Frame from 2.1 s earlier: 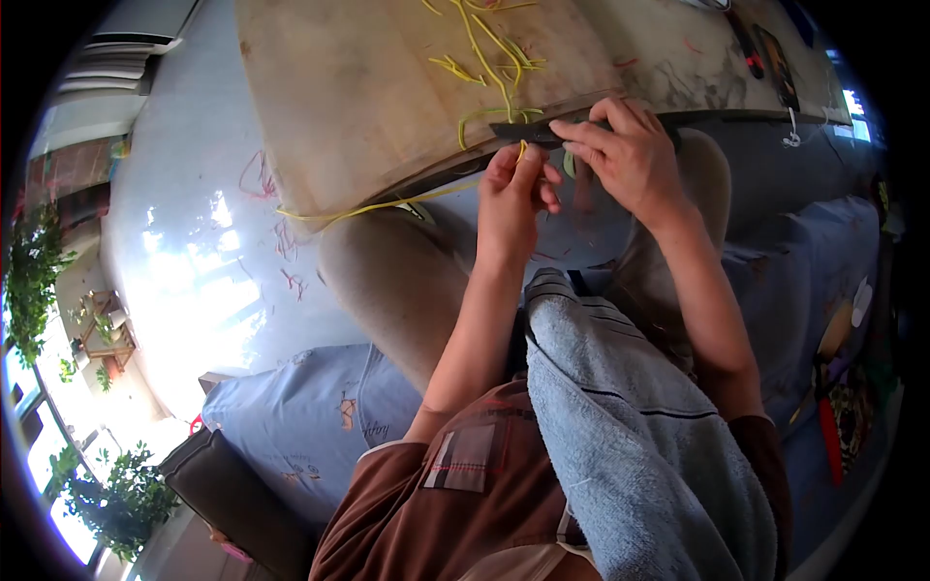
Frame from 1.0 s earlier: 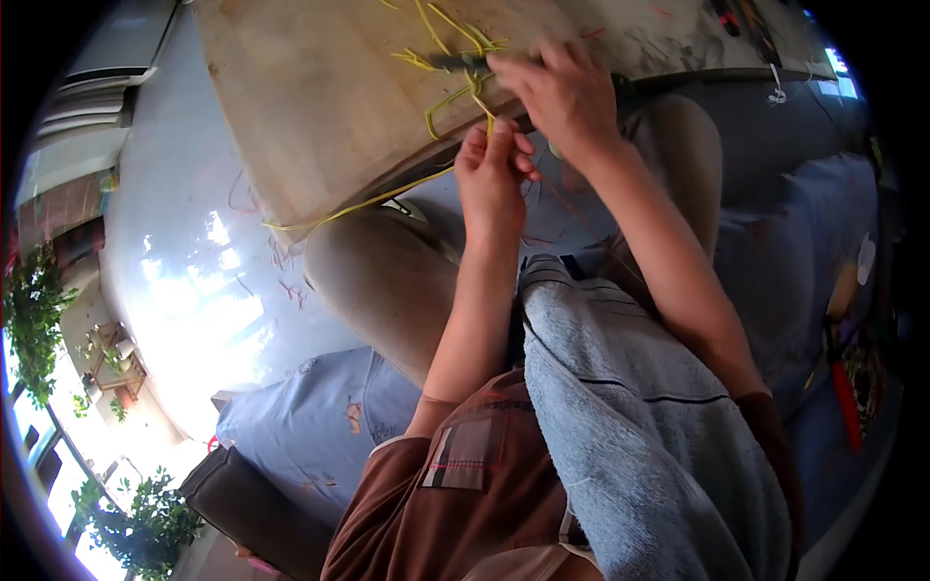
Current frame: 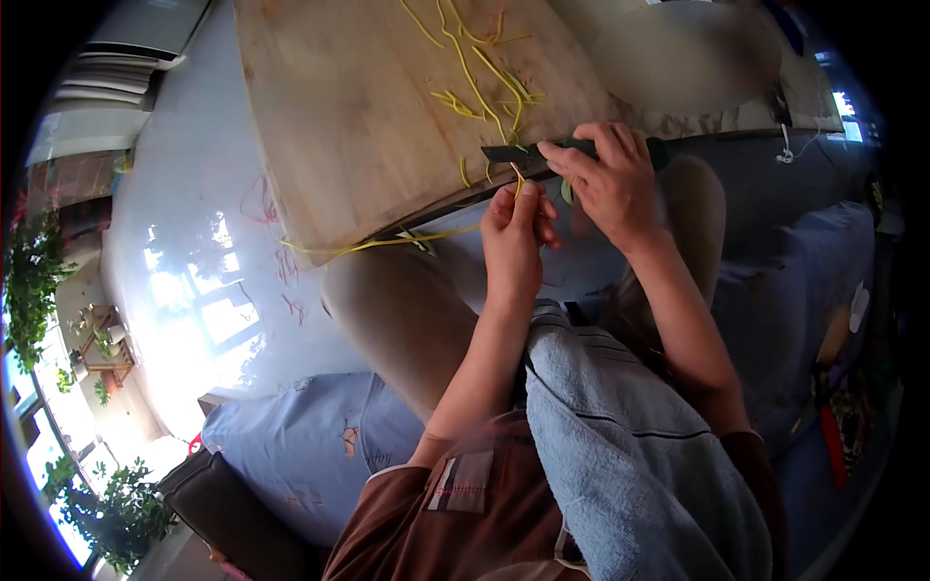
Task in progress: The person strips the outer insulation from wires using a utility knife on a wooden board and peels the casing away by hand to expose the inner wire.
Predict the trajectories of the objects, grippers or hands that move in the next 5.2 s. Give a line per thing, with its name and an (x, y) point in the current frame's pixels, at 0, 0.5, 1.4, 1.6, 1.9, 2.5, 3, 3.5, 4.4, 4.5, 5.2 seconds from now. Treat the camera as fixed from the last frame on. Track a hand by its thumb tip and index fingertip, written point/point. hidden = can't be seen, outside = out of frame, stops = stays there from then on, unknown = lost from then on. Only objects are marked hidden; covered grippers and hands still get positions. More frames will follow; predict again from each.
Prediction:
green utility knife: (575, 150) (571, 146) (563, 111) (559, 106) (568, 150) (591, 159) (582, 151) (587, 166) (577, 142) (588, 159) (566, 140)
long yellow wire: (520, 182) (521, 183) (528, 181) (520, 176) (529, 203) (517, 181) (518, 177) (518, 184) (512, 171) stops
left hand: (528, 184)/(543, 189) (531, 184)/(540, 195) (544, 184)/(548, 194) (533, 175)/(539, 182) (541, 204)/(535, 184) (527, 172)/(536, 176) (529, 171)/(537, 179) (531, 174)/(535, 179) (524, 170)/(532, 173) stops
right hand: (568, 163)/(554, 148) (563, 158)/(552, 147) (544, 110)/(538, 96) (535, 107)/(532, 93) (558, 161)/(553, 146) (576, 175)/(573, 159) (565, 161)/(561, 143) (576, 178)/(570, 162) (560, 145)/(558, 134) (573, 168)/(572, 157) (547, 145)/(544, 135)

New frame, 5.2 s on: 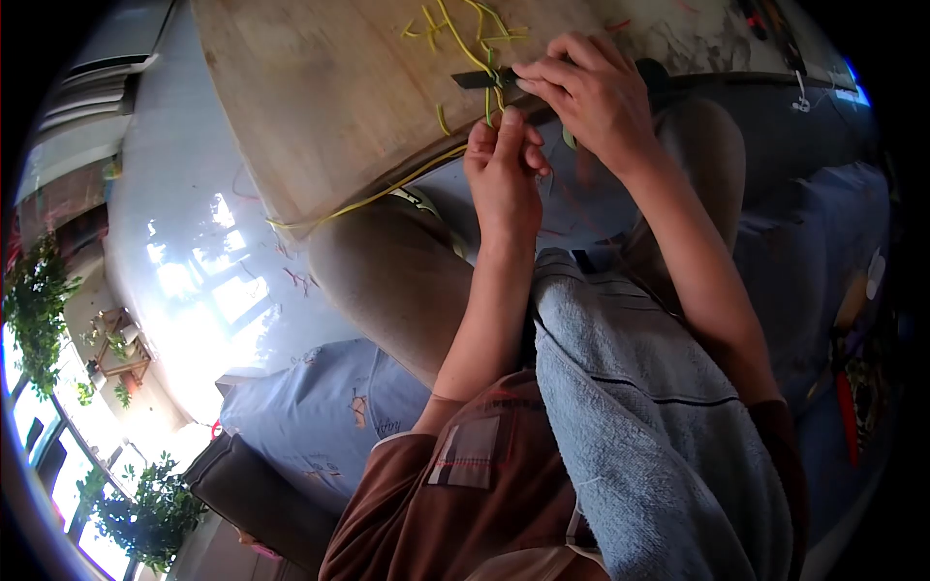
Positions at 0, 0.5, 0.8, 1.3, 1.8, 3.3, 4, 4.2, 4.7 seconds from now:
green utility knife: (555, 76) (562, 76) (561, 68) (559, 58) (523, 45) outside outside stops
long yellow wire: (497, 116) (496, 115) (492, 113) (493, 113) (493, 111) (495, 109) (498, 121) (484, 193) (418, 214)
left hand: (508, 111)/(518, 119) (509, 113)/(517, 120) (500, 112)/(512, 124) (504, 112)/(514, 124) (503, 111)/(519, 120) (502, 114)/(518, 120) (477, 138)/(485, 123) (419, 192)/(448, 169) (350, 155)/(367, 172)
right hand: (533, 83)/(528, 72) (540, 80)/(540, 68) (536, 73)/(527, 55) (531, 66)/(527, 49) (503, 48)/(503, 37) outside (569, 191)/(544, 199) (562, 244)/(523, 260) (537, 339)/(503, 344)

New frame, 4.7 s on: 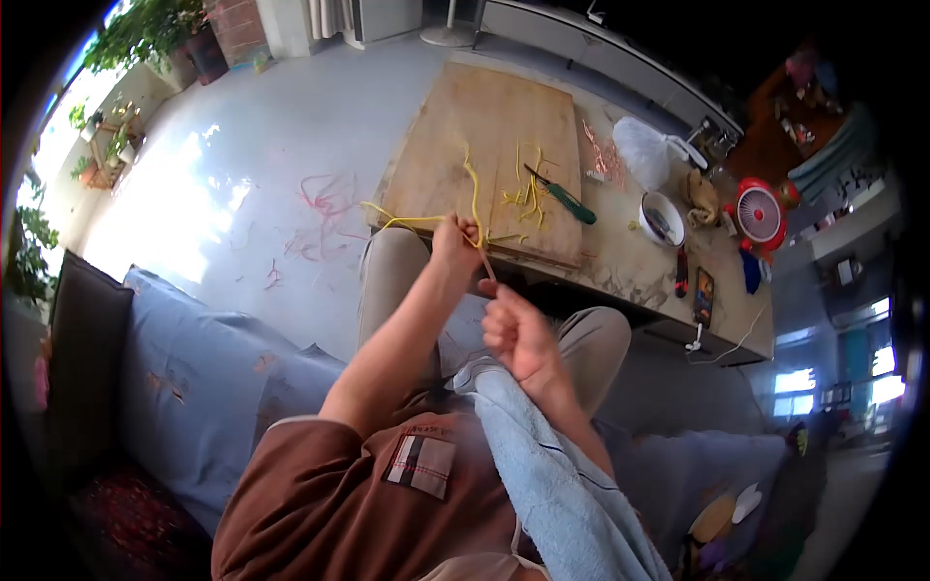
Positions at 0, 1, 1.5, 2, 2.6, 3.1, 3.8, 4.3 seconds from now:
long yellow wire: (478, 240) (450, 227) (558, 220) (458, 206) (487, 204) (539, 260) (541, 256) (558, 254)
left hand: (453, 213)/(459, 221) (389, 144)/(389, 139) (287, 118)/(300, 125) (408, 182)/(418, 191) (469, 161)/(493, 162) (518, 203)/(534, 207) (538, 203)/(551, 208) (557, 209)/(565, 223)
right hand: (503, 289)/(486, 288) (514, 335)/(490, 333) (528, 334)/(507, 325) (474, 321)/(453, 316) (546, 359)/(522, 354) (537, 287)/(515, 282) (532, 290)/(527, 283) (560, 293)/(563, 280)

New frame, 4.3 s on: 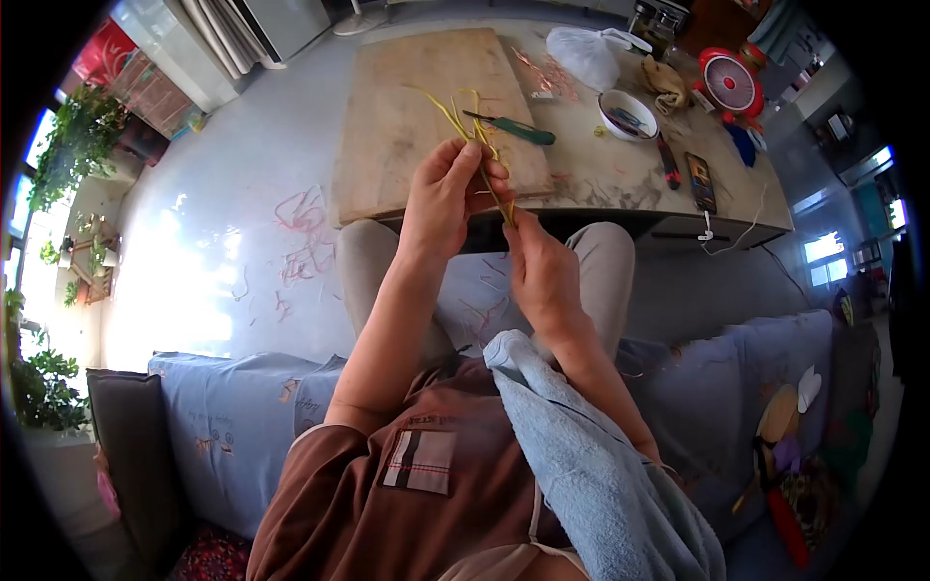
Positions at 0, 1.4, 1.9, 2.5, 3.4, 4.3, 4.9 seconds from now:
long yellow wire: (493, 189) (477, 229) (462, 210) (482, 188) (469, 187) (404, 190) (464, 169)
left hand: (471, 143)/(488, 154) (428, 141)/(450, 149) (396, 112)/(419, 125) (456, 160)/(485, 179) (449, 154)/(463, 163) (338, 125)/(355, 121) (467, 133)/(472, 149)
right hand: (511, 228)/(511, 214) (508, 255)/(471, 260) (504, 243)/(469, 246) (514, 219)/(497, 223) (500, 208)/(481, 215) (623, 289)/(649, 291) (560, 400)/(557, 402)

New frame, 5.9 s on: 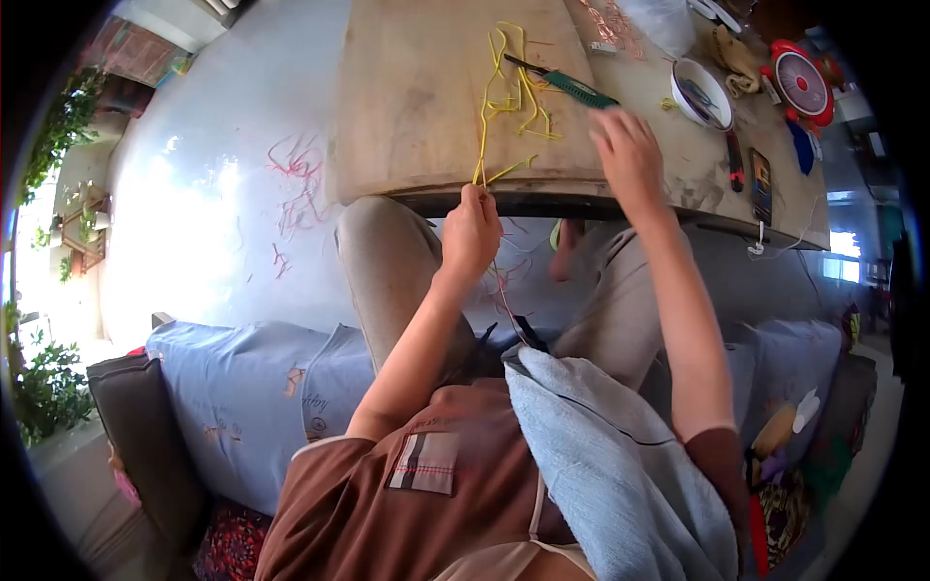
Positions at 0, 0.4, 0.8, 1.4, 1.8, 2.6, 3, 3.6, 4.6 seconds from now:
green utility knife: (565, 84) (568, 78) (556, 170) (546, 181) (545, 188) (541, 187) (537, 187) (531, 172) (548, 171)
left hand: (491, 198)/(484, 203) (493, 195)/(485, 199) (502, 190)/(498, 200) (498, 191)/(510, 194) (490, 180)/(502, 191) (490, 180)/(501, 192) (490, 181)/(499, 193) (488, 176)/(498, 188) (485, 174)/(498, 186)
right hand: (596, 134)/(599, 116) (573, 86)/(571, 64) (548, 180)/(542, 153) (544, 186)/(523, 166) (541, 191)/(522, 174) (531, 191)/(517, 177) (527, 191)/(517, 175) (515, 177)/(508, 162) (534, 173)/(526, 161)

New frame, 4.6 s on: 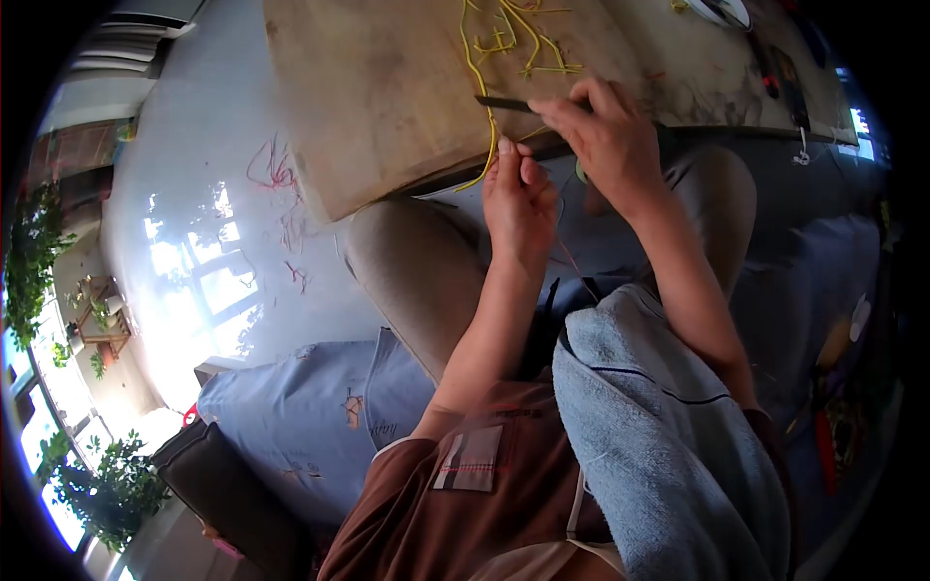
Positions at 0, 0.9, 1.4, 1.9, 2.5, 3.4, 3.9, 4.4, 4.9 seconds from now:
green utility knife: (573, 112) (553, 122) (563, 129) (548, 112) (570, 118) (571, 132) (553, 104) (558, 97) (551, 87)
long yellow wire: (494, 139) (489, 141) (491, 140) (489, 136) (519, 155) (511, 147) (511, 141) (507, 136) (505, 135)
left hand: (500, 139)/(521, 151) (500, 139)/(520, 153) (495, 139)/(518, 151) (498, 139)/(516, 150) (530, 164)/(538, 158) (511, 145)/(523, 157) (510, 145)/(519, 157) stops
right hand: (564, 124)/(549, 112) (536, 138)/(527, 119) (547, 139)/(542, 125) (528, 124)/(520, 116) (558, 134)/(543, 119) (561, 146)/(551, 133) (528, 110)/(524, 96) (533, 105)/(529, 91) (516, 91)/(515, 81)

